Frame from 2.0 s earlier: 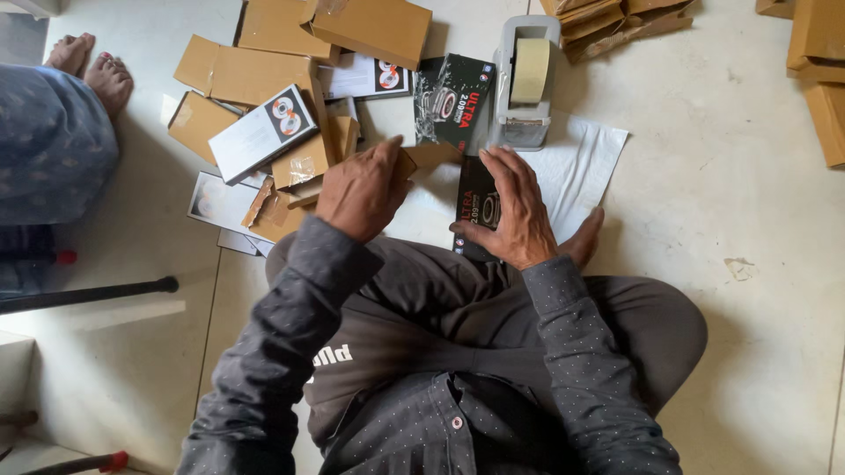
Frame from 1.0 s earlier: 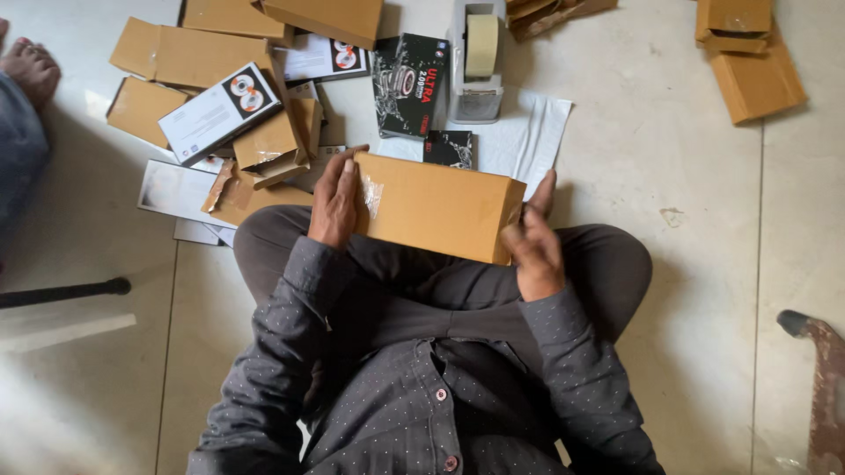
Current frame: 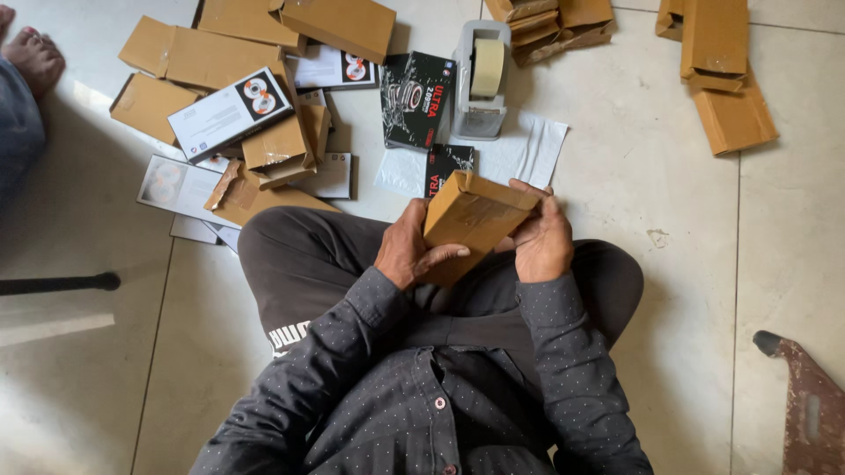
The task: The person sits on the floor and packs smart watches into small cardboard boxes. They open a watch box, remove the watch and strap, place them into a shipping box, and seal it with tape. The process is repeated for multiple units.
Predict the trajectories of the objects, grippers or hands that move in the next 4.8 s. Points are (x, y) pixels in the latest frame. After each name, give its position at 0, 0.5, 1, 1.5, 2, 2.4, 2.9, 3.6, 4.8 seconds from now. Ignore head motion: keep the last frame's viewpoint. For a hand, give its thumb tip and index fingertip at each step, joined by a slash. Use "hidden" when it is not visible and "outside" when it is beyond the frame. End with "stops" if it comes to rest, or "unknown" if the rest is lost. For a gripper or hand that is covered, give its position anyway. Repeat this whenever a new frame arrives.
brown cardboard shipping box: (473, 224) (466, 257) (453, 266) (442, 257) (436, 251) (456, 255) (462, 279) (451, 272) (463, 269)
black Ultra smart watch box: (449, 169) (449, 169) (449, 169) (449, 169) (455, 169) (553, 117) (517, 196) (451, 236) (470, 238)
left hand: (464, 256)/(431, 213) (455, 236)/(436, 212) (435, 226)/(439, 225) (402, 220)/(417, 221) (397, 221)/(411, 220) (423, 220)/(435, 220) (440, 234)/(445, 232) (435, 239)/(419, 209) (440, 252)/(439, 218)
right hand: (549, 202)/(521, 186) (507, 199)/(523, 194) (483, 202)/(521, 193) (505, 213)/(479, 200) (440, 181)/(476, 169) (580, 163)/(580, 143) (531, 214)/(537, 192) (462, 251)/(464, 233) (486, 246)/(496, 244)

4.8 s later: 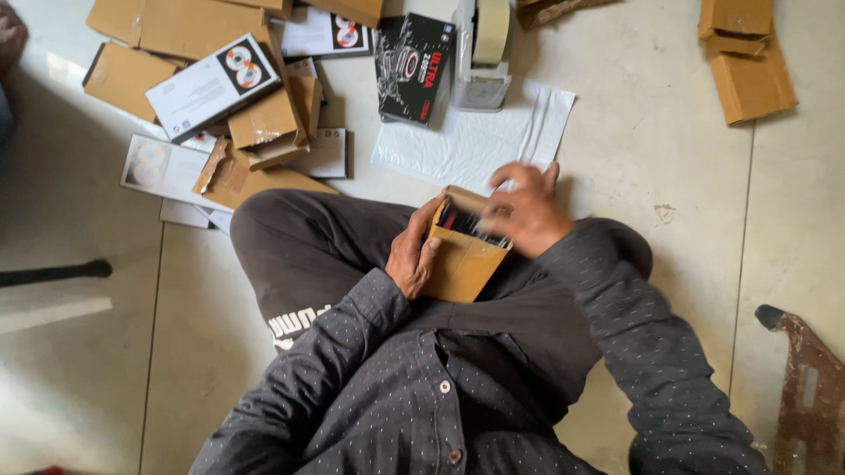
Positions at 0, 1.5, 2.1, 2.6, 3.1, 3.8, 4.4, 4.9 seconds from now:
brown cardboard shipping box: (462, 253) (454, 263) (459, 227) (468, 188) (464, 188) (463, 191) (453, 185) (470, 200)
left hand: (439, 237)/(437, 200) (455, 234)/(448, 220) (469, 183)/(463, 163) (477, 148)/(474, 115) (473, 148)/(468, 114) (471, 152)/(466, 123) (456, 148)/(442, 127) (467, 215)/(450, 183)
right hand: (486, 228)/(496, 227) (481, 232)/(474, 227) (511, 156)/(514, 154) (487, 87)/(490, 98) (489, 104)/(492, 117) (481, 124)/(483, 141) (500, 125)/(504, 138) (511, 190)/(504, 205)

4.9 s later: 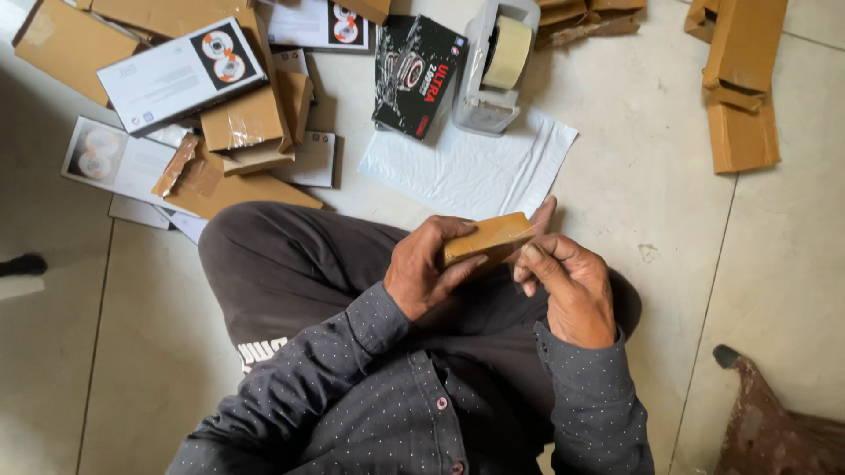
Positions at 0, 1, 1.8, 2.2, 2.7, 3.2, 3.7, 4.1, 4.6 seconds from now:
brown cardboard shipping box: (485, 247) (505, 293) (504, 285) (451, 269) (462, 237) (466, 224) (465, 231) (455, 235) (465, 221)
left hand: (479, 262)/(465, 227) (485, 322)/(513, 277) (511, 310)/(512, 260) (435, 251)/(408, 233) (430, 224)/(402, 203) (400, 180)/(411, 202) (433, 211)/(420, 182) (395, 169)/(401, 190) (401, 188)/(408, 166)
right hand: (532, 246)/(522, 260) (502, 305)/(513, 321) (493, 309)/(495, 304) (529, 251)/(542, 240) (512, 218)/(528, 199) (523, 215)/(521, 206) (523, 213)/(522, 204) (517, 214)/(514, 210) (544, 212)/(555, 199)

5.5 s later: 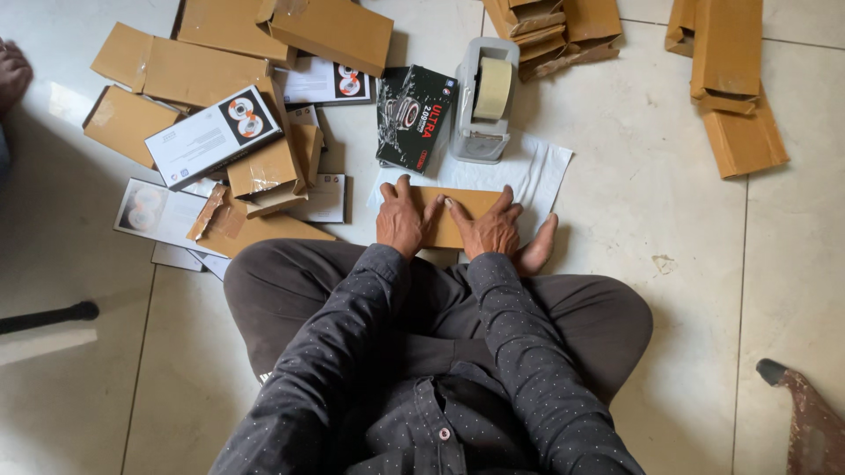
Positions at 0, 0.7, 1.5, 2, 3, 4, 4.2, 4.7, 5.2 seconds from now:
brown cardboard shipping box: (452, 216) (451, 242) (457, 216) (454, 217) (453, 201) (452, 199) (454, 201) (455, 187) (460, 212)
black Ultra smart watch box: (416, 119) (416, 119) (416, 119) (416, 119) (429, 93) (437, 96) stops
left hand: (439, 199)/(405, 186) (410, 216)/(392, 208) (435, 214)/(409, 191) (446, 196)/(420, 180) (442, 181)/(427, 159) (438, 179)/(424, 175) (431, 183)/(421, 171) (457, 189)/(421, 169) (431, 203)/(407, 182)
right hand: (459, 203)/(507, 191) (527, 214)/(502, 207) (446, 212)/(510, 190) (461, 198)/(489, 183) (460, 191)/(490, 178) (468, 183)/(488, 179) (479, 185)/(493, 179) (477, 177)/(496, 172) (494, 197)/(516, 187)

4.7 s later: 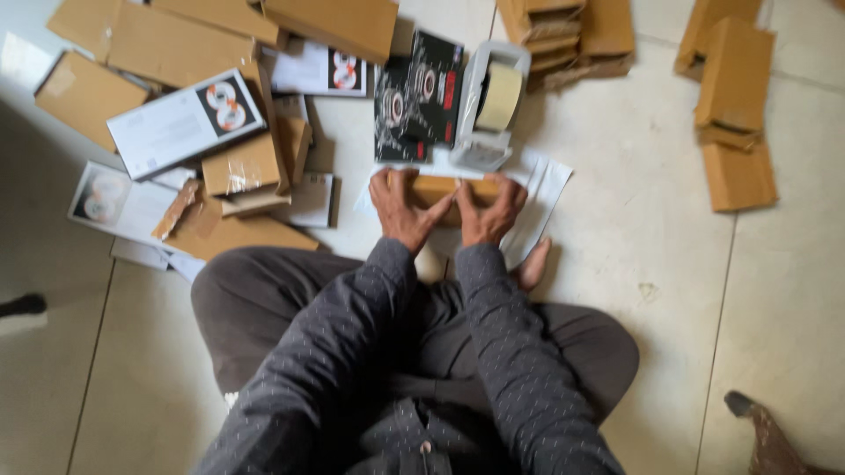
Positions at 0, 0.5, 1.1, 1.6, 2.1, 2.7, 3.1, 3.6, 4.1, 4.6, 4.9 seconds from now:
brown cardboard shipping box: (446, 198) (448, 222) (436, 225) (435, 226) (443, 254) (453, 215) (419, 171) hidden hidden hidden hidden
left hand: (449, 200)/(412, 176) (419, 211)/(393, 186) (425, 191)/(405, 194) (411, 187)/(395, 189) (402, 213)/(379, 214) (422, 267)/(421, 254) (389, 219)/(393, 219) outside (371, 218)/(374, 217) (329, 65)/(332, 88) (334, 30)/(331, 51)
right hand: (471, 188)/(491, 185) (485, 209)/(509, 199) (461, 201)/(471, 206) (447, 205)/(473, 205) (481, 258)/(484, 260) (479, 270)/(467, 261) (390, 303)/(404, 277) (387, 296)/(408, 300) (408, 293)/(405, 274) (385, 275)/(398, 279) (389, 270)/(402, 275)

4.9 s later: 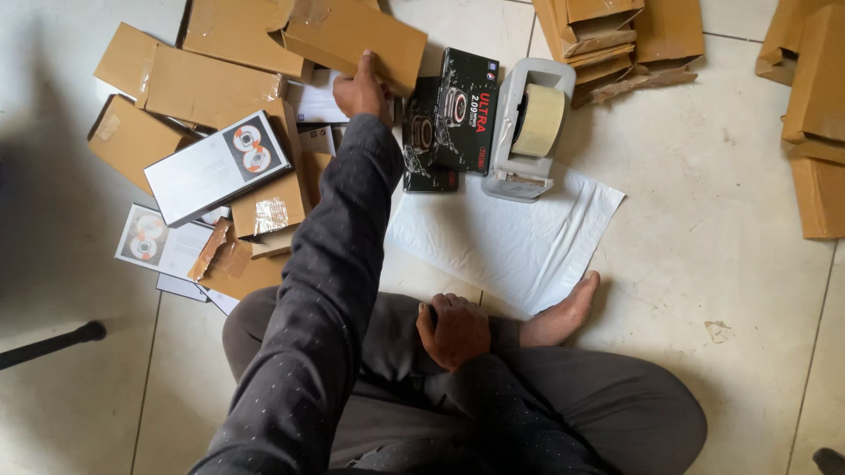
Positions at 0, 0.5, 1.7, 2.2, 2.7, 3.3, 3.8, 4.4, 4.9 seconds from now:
brown cardboard box with open taped flap: (354, 42) (434, 267) (583, 192) stops
watch box with white back and black sides: (318, 100) (318, 100) (318, 100) (351, 88) (376, 100) (428, 299) (468, 285) (489, 294) (494, 298)
left hand: (363, 45)/(362, 65) (402, 243)/(381, 217) (401, 229)/(395, 218) (380, 94)/(400, 51) (391, 157)/(364, 41) (439, 278)/(409, 225) (443, 278)/(432, 256) (458, 295)/(450, 269) (466, 299)/(453, 273)
right hand: (422, 307)/(436, 311) (497, 277)/(524, 251) (562, 246)/(552, 242) (487, 256)/(489, 255) (480, 242)/(487, 228) (439, 311)/(452, 283) (457, 272)/(478, 249) (468, 270)/(473, 250) (477, 281)/(503, 239)

